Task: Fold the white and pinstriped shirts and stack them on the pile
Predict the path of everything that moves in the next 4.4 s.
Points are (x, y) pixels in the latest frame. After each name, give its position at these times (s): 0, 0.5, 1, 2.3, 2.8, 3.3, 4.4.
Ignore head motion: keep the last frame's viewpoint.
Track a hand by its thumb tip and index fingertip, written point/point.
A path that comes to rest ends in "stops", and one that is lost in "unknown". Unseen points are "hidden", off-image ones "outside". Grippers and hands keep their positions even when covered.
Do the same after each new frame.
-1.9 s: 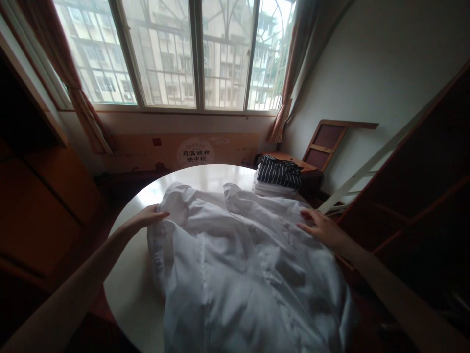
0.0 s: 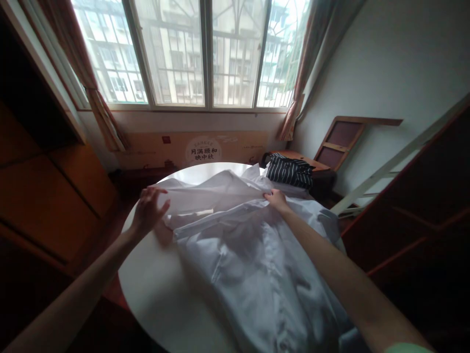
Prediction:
white button-up shirt: (257, 257) (256, 257) (253, 264) (240, 264) (237, 261) (239, 264) (239, 247)
left hand: (169, 201)/(167, 195) (175, 260)/(175, 261) (181, 274)/(192, 262) (168, 215)/(167, 209) (188, 209)/(184, 201) (189, 209)/(186, 203) (231, 195)/(232, 197)
right hand: (264, 195)/(265, 195) (266, 187)/(266, 188) (258, 186)/(260, 192) (320, 226)/(318, 223) unknown

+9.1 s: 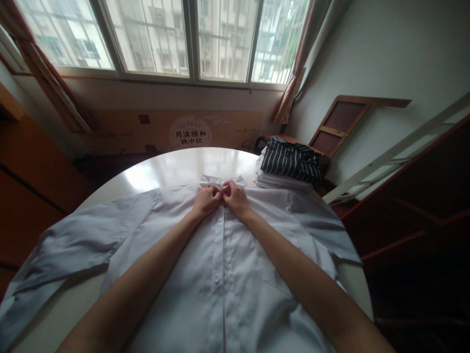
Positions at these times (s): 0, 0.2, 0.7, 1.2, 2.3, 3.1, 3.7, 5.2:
right hand: (224, 193)/(222, 186) (224, 194)/(223, 187) (224, 195)/(222, 193) (224, 195)/(223, 194) stops

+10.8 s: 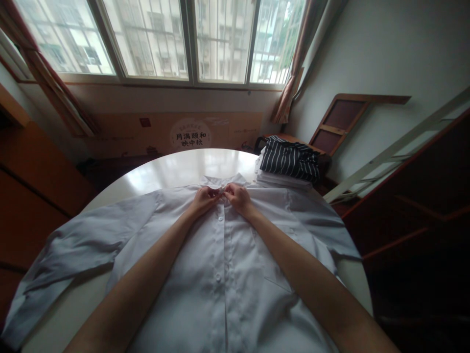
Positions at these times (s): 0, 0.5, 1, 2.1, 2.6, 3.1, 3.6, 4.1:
white button-up shirt: (223, 265) (223, 265) (223, 265) (223, 265) (223, 264) (225, 265) (225, 268) (223, 255)
left hand: (223, 194)/(219, 199) (218, 197)/(218, 198) (219, 194)/(218, 194) (218, 191)/(219, 191) (218, 190)/(219, 191) (218, 187)/(220, 189) (174, 195)/(169, 185) (155, 167)/(152, 165)
right hand: (225, 193)/(223, 193) (223, 194)/(223, 195) (223, 194)/(223, 195) (223, 193)/(225, 191) (223, 193)/(225, 191) (223, 189)/(225, 189) (263, 194)/(268, 190) (281, 167)/(280, 164)

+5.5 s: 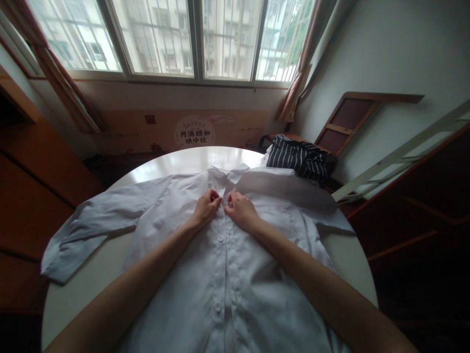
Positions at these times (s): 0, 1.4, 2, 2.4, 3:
left hand: (220, 199)/(218, 200) (223, 203)/(225, 203) (225, 204)/(230, 205) (223, 203)/(228, 201) (223, 202)/(225, 198)
right hand: (227, 206)/(228, 202) (229, 200)/(230, 200) (231, 196)/(229, 192) (229, 196)/(228, 193) (226, 200)/(230, 191)

